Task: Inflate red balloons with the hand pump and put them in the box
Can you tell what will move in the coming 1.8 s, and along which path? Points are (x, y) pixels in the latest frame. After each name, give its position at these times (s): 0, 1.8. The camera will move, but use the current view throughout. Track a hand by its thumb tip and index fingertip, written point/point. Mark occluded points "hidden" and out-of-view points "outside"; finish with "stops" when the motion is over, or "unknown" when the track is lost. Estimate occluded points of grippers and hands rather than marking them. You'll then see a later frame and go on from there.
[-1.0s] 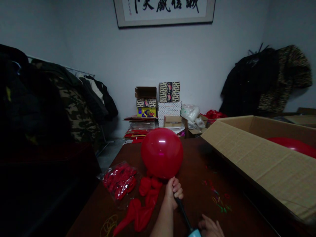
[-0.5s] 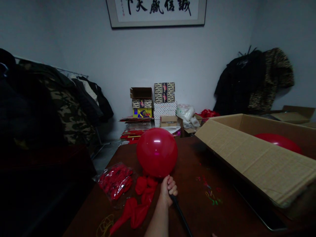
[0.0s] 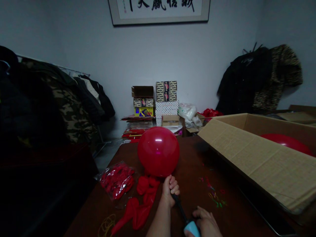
blue and black hand pump: (191, 228) (187, 221)
right hand: (188, 229)/(190, 224) (183, 221)/(187, 218)

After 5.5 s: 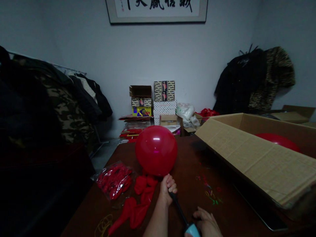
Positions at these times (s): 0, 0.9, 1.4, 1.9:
blue and black hand pump: (191, 230) (192, 230) (185, 221) (188, 224)

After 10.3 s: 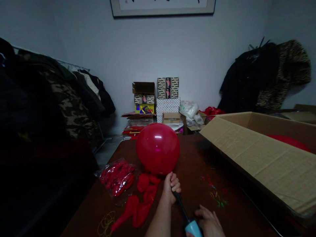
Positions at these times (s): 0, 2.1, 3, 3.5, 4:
blue and black hand pump: (192, 228) (196, 233) (197, 233) outside (197, 235)

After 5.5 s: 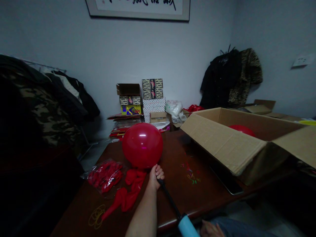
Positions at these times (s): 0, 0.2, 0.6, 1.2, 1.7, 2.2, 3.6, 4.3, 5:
inflated red balloon: (142, 146) (142, 145) (139, 143) (138, 145) (136, 143) (135, 147) stops
blue and black hand pump: (186, 225) (184, 221) (172, 198) (166, 201) (180, 215) (177, 210) (183, 213) (171, 202) (166, 193)
left hand: (158, 164)/(156, 171) (158, 162)/(156, 170) (156, 157)/(154, 164) (153, 157)/(151, 164) (150, 153)/(149, 160) (152, 158)/(148, 165) (150, 157)/(147, 163) (150, 159)/(146, 167) (152, 159)/(150, 165)

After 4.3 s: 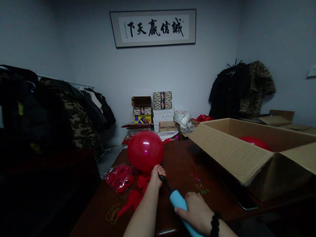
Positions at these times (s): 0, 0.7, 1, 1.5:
inflated red balloon: (146, 151) (146, 152) (144, 151) (132, 151)
blue and black hand pump: (180, 205) (175, 197) (178, 197) (184, 198)
left hand: (160, 164)/(157, 171) (162, 164)/(161, 170) (161, 162)/(162, 168) (155, 159)/(156, 163)
right hand: (176, 207)/(184, 205) (171, 196)/(179, 195) (177, 201)/(182, 196) (181, 196)/(188, 196)

